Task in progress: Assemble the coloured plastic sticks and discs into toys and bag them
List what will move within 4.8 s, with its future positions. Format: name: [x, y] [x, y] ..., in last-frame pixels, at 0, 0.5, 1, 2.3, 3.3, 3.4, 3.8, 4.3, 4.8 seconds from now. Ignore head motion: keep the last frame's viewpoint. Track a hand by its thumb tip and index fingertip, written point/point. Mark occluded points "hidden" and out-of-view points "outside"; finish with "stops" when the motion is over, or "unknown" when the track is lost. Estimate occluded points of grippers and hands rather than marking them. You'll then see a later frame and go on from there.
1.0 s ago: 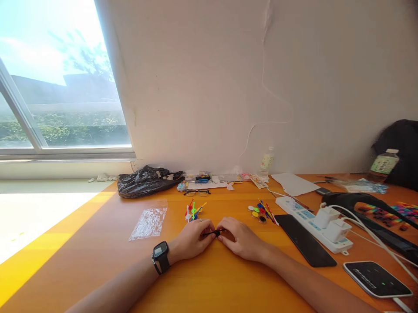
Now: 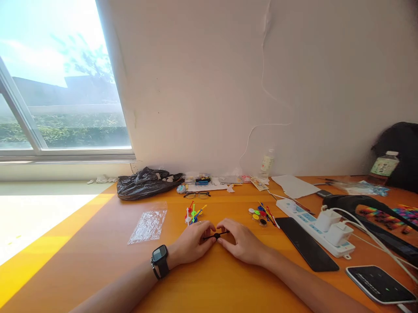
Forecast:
black stick-and-disc toy: [217, 236] [194, 212] [194, 212] [194, 212] [194, 212] [194, 212] [194, 212] [194, 212] hidden
clear plastic bag: [149, 226] [149, 226] [149, 226] [149, 226] [149, 226] [149, 226] [152, 226] [176, 218] [216, 222]
left hand: [213, 239]/[214, 237] [214, 245]/[215, 219] [222, 272]/[231, 236] [207, 228]/[206, 213] [194, 212]/[198, 202] [184, 204]/[187, 196] [159, 203]/[158, 207] [163, 191]/[164, 195] [199, 209]/[200, 206]
right hand: [220, 237]/[219, 233] [232, 208]/[225, 219] [229, 212]/[224, 224] [221, 225]/[224, 237] [221, 233]/[221, 241] [221, 234]/[222, 242] [220, 235]/[223, 243] [220, 234]/[222, 243] [222, 221]/[223, 230]

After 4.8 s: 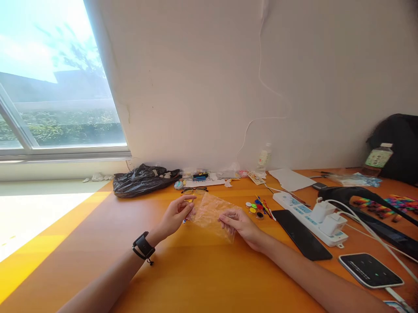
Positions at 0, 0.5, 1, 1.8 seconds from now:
left hand: [196, 204]/[197, 201] [198, 210]/[198, 201] [198, 217]/[198, 197] [197, 209]/[196, 211]

